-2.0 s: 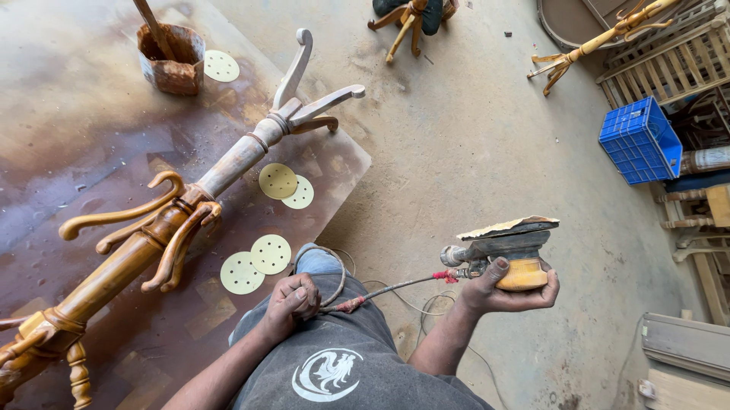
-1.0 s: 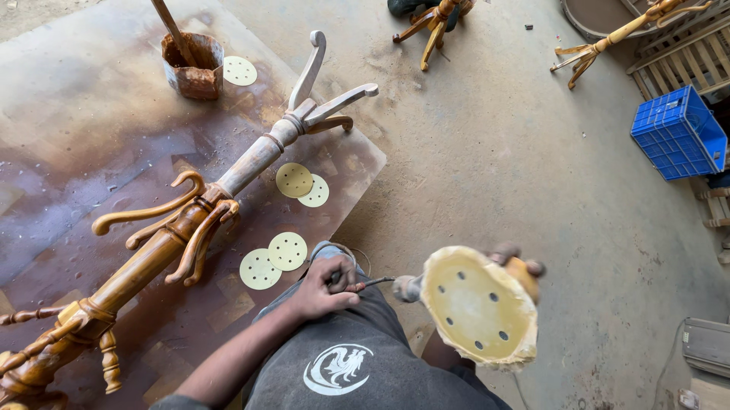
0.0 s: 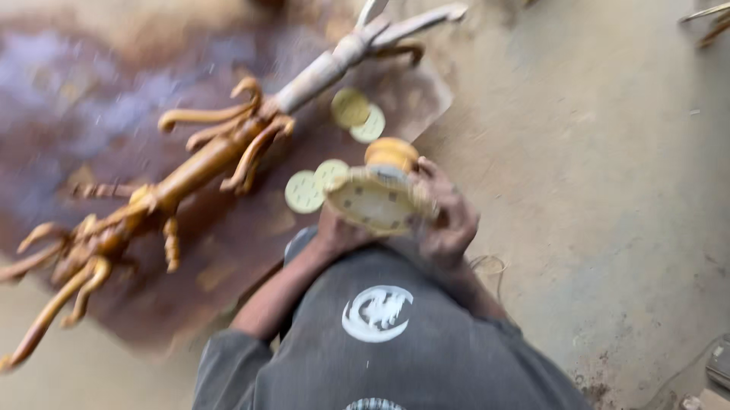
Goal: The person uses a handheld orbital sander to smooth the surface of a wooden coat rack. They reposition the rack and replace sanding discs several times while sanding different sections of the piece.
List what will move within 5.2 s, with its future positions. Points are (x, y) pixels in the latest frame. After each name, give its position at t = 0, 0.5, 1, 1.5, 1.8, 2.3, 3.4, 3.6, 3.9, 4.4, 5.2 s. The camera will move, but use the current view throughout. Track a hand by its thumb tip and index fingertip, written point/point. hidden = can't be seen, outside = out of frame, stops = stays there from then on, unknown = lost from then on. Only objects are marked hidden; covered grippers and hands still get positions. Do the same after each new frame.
orange and black orbital sander: (389, 169) (356, 147) (339, 145) (274, 158) (226, 261) (299, 308) (287, 217) (291, 197) (300, 196) (299, 211) (291, 204)
worn frayed sanding disc: (378, 202) (354, 187) (299, 200) (341, 252) (404, 177) hidden hidden hidden hidden hidden hidden
dark yellow sanding disc: (349, 108) (349, 108) (349, 108) (349, 108) (349, 108) (349, 108) (349, 108) (349, 108) (349, 108) (345, 113) (335, 102)
air hose with red tape: hidden hidden hidden hidden (338, 227) (331, 252) (341, 218) (350, 203) (353, 204) (365, 232) hidden
left hand: (394, 229)/(381, 190) (372, 206)/(347, 172) (352, 198)/(341, 187) (316, 176)/(315, 180) (244, 240)/(250, 237) (265, 281)/(273, 277) (306, 202)/(304, 202) (311, 187)/(316, 191) (321, 187)/(322, 190) (324, 207)/(325, 211) (314, 187)/(311, 190)
right hand: (401, 214)/(419, 187) (385, 185)/(392, 186) (335, 230)/(336, 230) (362, 197)/(359, 202) (377, 155)/(362, 158) (238, 63)/(209, 20) (330, 136)/(331, 124) (328, 118)/(342, 89) (327, 117)/(332, 95) (344, 113)/(363, 91) (340, 90)/(342, 85)

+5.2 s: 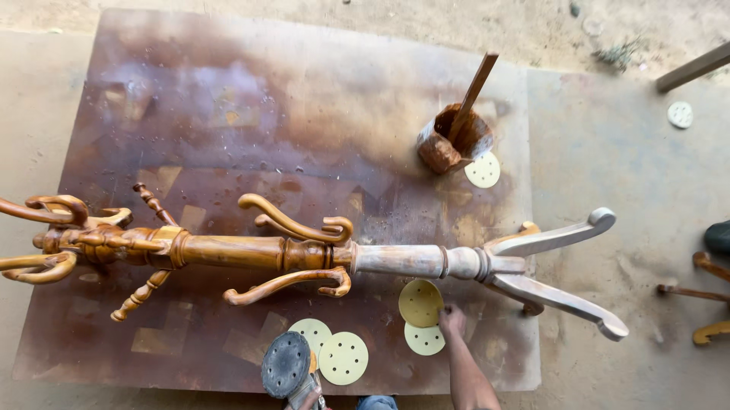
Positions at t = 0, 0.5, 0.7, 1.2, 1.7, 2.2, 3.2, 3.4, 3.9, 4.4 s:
orange and black orbital sander: (290, 366) (262, 361) (218, 345) (163, 359) (167, 359) (229, 347) outside outside outside (253, 409)
dark yellow sanding disc: (421, 303) (408, 358) (371, 376) (350, 377) (400, 354) outside (263, 366) (262, 365) (271, 358) (245, 377)
left hand: (326, 372)/(322, 366) (311, 352)/(313, 350) (274, 356)/(281, 352) (213, 408)/(209, 392) outside/(219, 393) outside/(236, 389) outside/(253, 375) outside/(256, 374) outside/(257, 372) outside/(255, 372)
right hand: (436, 297)/(441, 293) (415, 351)/(418, 337) (396, 369)/(393, 351) (396, 377)/(399, 368) (445, 390)/(447, 370) outside/(360, 407) (332, 396)/(332, 381) (332, 398)/(332, 383) (340, 391)/(341, 380) outside

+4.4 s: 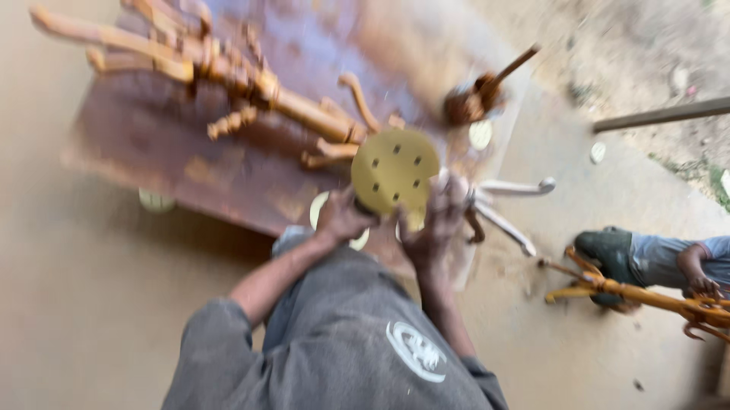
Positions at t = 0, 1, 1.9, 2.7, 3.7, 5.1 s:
orange and black orbital sander: (367, 203) (352, 187) (370, 178) (410, 209) (414, 232) (422, 239)
dark yellow sanding disc: (395, 172) (374, 152) (332, 165) (387, 168) (376, 182) (379, 200)
air hose with red tape: hidden (346, 227) (371, 267) (366, 260) (353, 258) (358, 266)
left hand: (383, 216)/(370, 184) (368, 202)/(353, 187) (346, 240)/(384, 205) (355, 195)/(369, 181) (359, 194)/(359, 192) (371, 212)/(368, 211)
right hand: (399, 204)/(432, 180) (459, 238)/(450, 227) (368, 206)/(410, 148) (388, 231)/(439, 209) (395, 247)/(445, 223) (407, 255)/(454, 233)

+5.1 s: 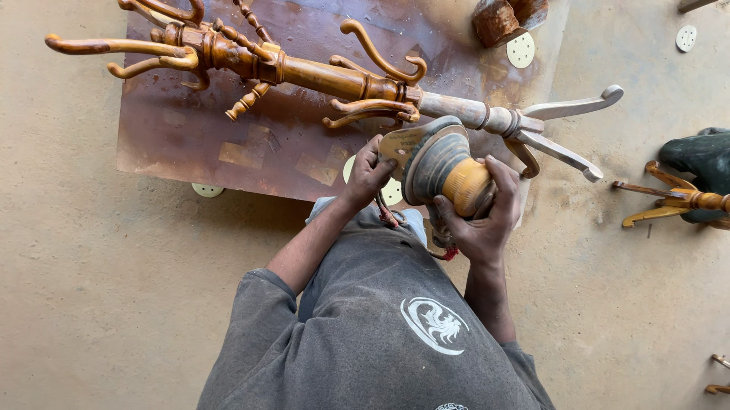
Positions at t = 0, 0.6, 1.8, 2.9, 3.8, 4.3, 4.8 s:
orange and black orbital sander: (452, 177) (475, 189) (461, 183) (533, 217) (461, 196) (462, 192) (461, 189)
dark yellow sanding disc: (401, 145) (425, 152) (430, 151) (428, 157) (437, 157) (435, 157) (428, 158)
air hose with red tape: (391, 219) (403, 231) (407, 234) (412, 239) (403, 230) stops
left hand: (395, 159)/(392, 159) (400, 174)/(411, 148) (414, 185)/(420, 178) (402, 158)/(401, 156) (421, 178)/(416, 176) (420, 177)/(416, 176) (406, 170)/(432, 169)
right hand: (438, 197)/(487, 162) (461, 207)/(514, 176) (448, 201)/(492, 168) (509, 230)/(584, 217) (446, 215)/(493, 182) (447, 210)/(491, 176) (447, 207)/(490, 175)

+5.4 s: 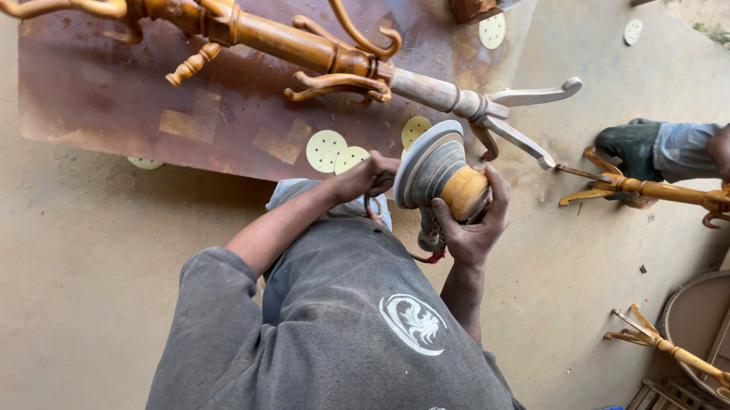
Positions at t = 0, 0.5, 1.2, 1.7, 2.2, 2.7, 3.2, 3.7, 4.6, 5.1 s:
orange and black orbital sander: (448, 182) (456, 186) (489, 177) (496, 190) (476, 186) (524, 196) (493, 218) (485, 224) (531, 203) (520, 205)
dark yellow sanding disc: (419, 150) (429, 158) (464, 150) (474, 164) (452, 161) (511, 170) (485, 201) (504, 204) (444, 124) (399, 119)
air hose with red tape: (379, 223) (385, 227) (387, 233) (383, 212) (384, 217) (374, 224) (427, 248) (386, 217) (416, 220) (400, 219)
left hand: (367, 158)/(401, 188) (391, 118)/(412, 126) (379, 165)/(378, 183) (395, 78)/(403, 99) (427, 120)/(439, 135) (310, 117)/(333, 142) (452, 207)/(452, 165) (463, 197)/(444, 197) (422, 157)/(418, 147) (386, 142)/(387, 140)
right hand: (437, 198)/(491, 170) (445, 208)/(504, 179) (476, 188)/(539, 172) (472, 201)/(542, 183) (461, 201)/(520, 179) (529, 207)/(567, 197) (518, 228)/(529, 189) (509, 222)/(521, 185) (553, 228)/(572, 196) (539, 227)/(541, 205)

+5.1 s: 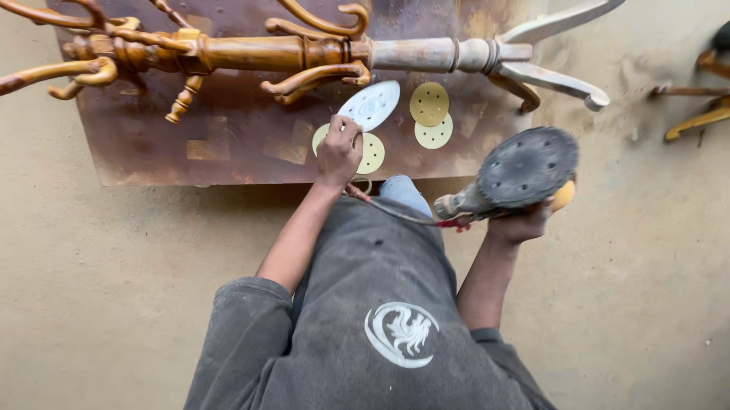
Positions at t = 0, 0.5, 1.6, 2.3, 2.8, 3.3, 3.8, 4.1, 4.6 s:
orange and black orbital sander: (527, 174) (461, 193) (387, 139) (384, 136) (383, 141) (374, 140) (367, 135) (365, 143) (415, 153)
dark yellow sanding disc: (368, 107) (377, 133) hidden (362, 130) (361, 134) (357, 129) (357, 120) (349, 132) (401, 147)
air hose with red tape: (390, 211) (390, 227) (372, 196) (371, 180) (368, 186) (365, 195) (317, 209) (368, 225) (370, 230)
left hand: (360, 134)/(360, 132) (377, 160)/(376, 153) (379, 165)/(373, 171) (377, 155)/(372, 152) (377, 160)/(371, 153) (361, 170)/(355, 162) (305, 172)/(304, 171) (361, 203)/(361, 204) (343, 212)/(343, 217)
right hand: (550, 199)/(559, 169) (473, 198)/(488, 185) (380, 157)/(393, 128) (365, 151)/(393, 129) (370, 154)/(392, 133) (367, 159)/(374, 131) (355, 147)/(370, 122) (365, 162)/(361, 136) (408, 160)/(428, 146)

